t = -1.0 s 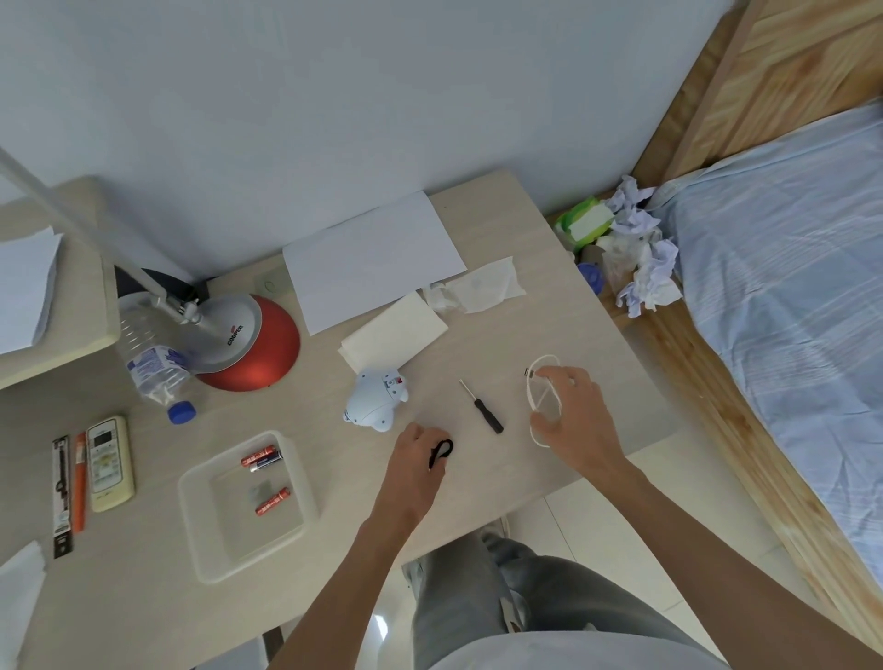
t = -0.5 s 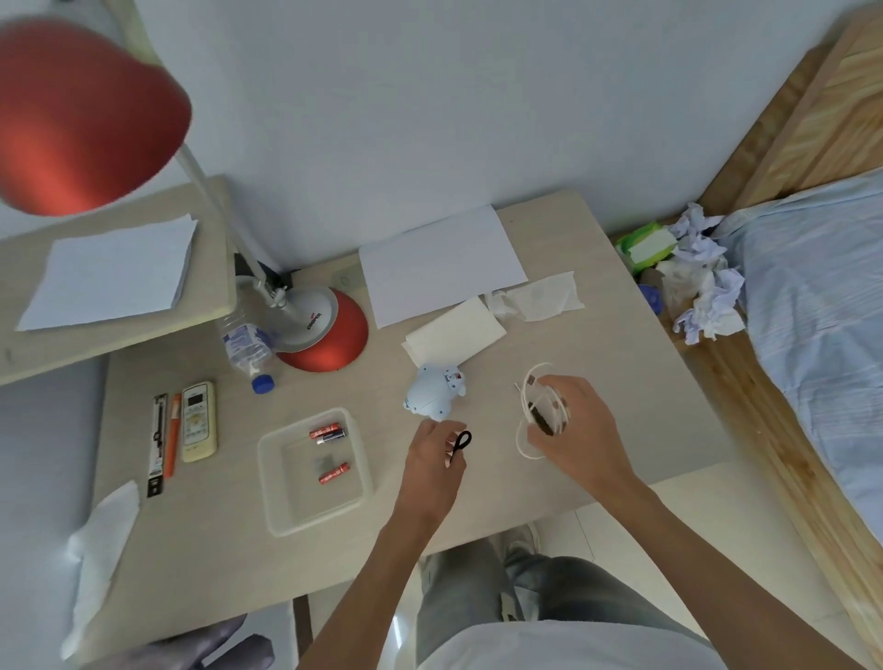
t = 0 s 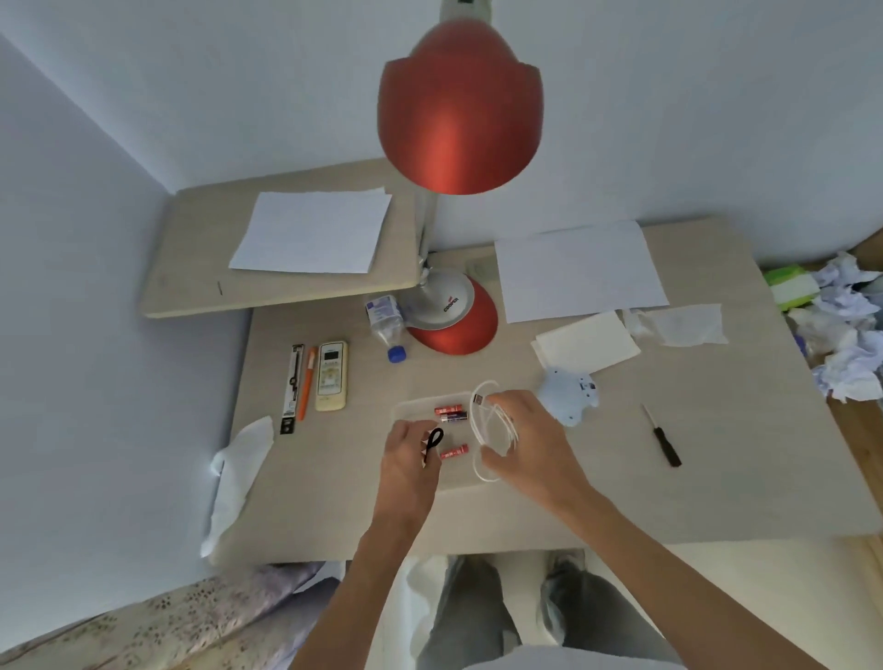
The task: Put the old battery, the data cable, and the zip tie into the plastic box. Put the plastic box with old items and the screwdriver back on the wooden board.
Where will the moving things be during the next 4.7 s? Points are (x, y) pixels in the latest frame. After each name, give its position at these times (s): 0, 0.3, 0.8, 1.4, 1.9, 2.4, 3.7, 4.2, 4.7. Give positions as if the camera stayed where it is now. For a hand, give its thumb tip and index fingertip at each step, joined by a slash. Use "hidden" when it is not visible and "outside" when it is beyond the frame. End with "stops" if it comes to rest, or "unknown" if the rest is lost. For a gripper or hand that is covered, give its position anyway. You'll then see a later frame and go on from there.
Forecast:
black looped tie: (433, 441) (419, 442) (418, 423) (418, 423) (418, 423) (418, 423) outside hidden hidden
coiled white data cable: (490, 431) (448, 431) (447, 442) (443, 447) (443, 447) (443, 447) outside hidden hidden
clear plastic box with batteries: (447, 445) (447, 445) (447, 445) (447, 445) (447, 445) (439, 443) outside hidden hidden
small black-handled screwdriver: (662, 438) (662, 438) (662, 438) (662, 438) (662, 438) (637, 426) outside hidden hidden
left hand: (433, 447)/(438, 426) (409, 454)/(422, 433) (413, 454)/(412, 427) (413, 455)/(398, 415) (399, 467)/(397, 422) (391, 465)/(394, 417) outside unknown
right hand: (484, 452)/(486, 403) (446, 453)/(440, 410) (437, 443)/(453, 411) (651, 454)/(672, 421) (669, 466)/(669, 431) (642, 442)/(647, 422) outside unknown

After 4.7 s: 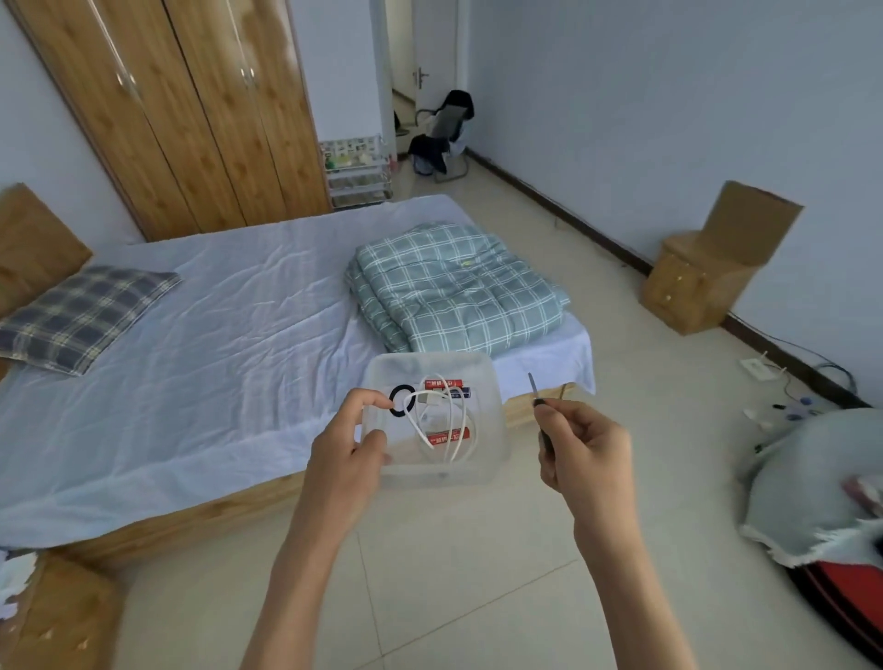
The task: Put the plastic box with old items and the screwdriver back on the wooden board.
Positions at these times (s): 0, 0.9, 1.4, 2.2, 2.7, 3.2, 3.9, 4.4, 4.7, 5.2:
black looped tie: (402, 401) (579, 198) (670, 179) (736, 149) (728, 137) (728, 123) (723, 155) (703, 214) (700, 228) (704, 232)
coiled white data cable: (441, 419) (601, 214) (689, 189) (752, 155) (741, 142) (738, 128) (727, 160) (705, 220) (701, 235) (703, 238)
clear plastic box with batteries: (432, 419) (600, 209) (688, 186) (751, 153) (740, 139) (738, 125) (726, 158) (705, 219) (701, 233) (703, 237)
small black-handled screwdriver: (539, 407) (675, 208) (761, 188) (798, 165) (779, 151) (772, 137) (746, 179) (722, 239) (715, 256) (715, 259)
left hand: (375, 437)/(397, 408) (561, 211)/(578, 198) (652, 191)/(669, 180) (718, 157)/(733, 149) (710, 145)/(723, 139) (711, 133)/(722, 127) (708, 162)/(718, 161) (687, 221)/(697, 219) (684, 236)/(694, 234) (689, 240)/(696, 238)
right hand: (544, 414)/(534, 414) (677, 214)/(670, 213) (762, 191)/(755, 191) (799, 168)/(794, 168) (780, 153)/(775, 153) (773, 138)/(770, 138) (746, 182)/(746, 181) (722, 240)/(724, 240) (715, 255)/(717, 257) (713, 260)/(717, 260)

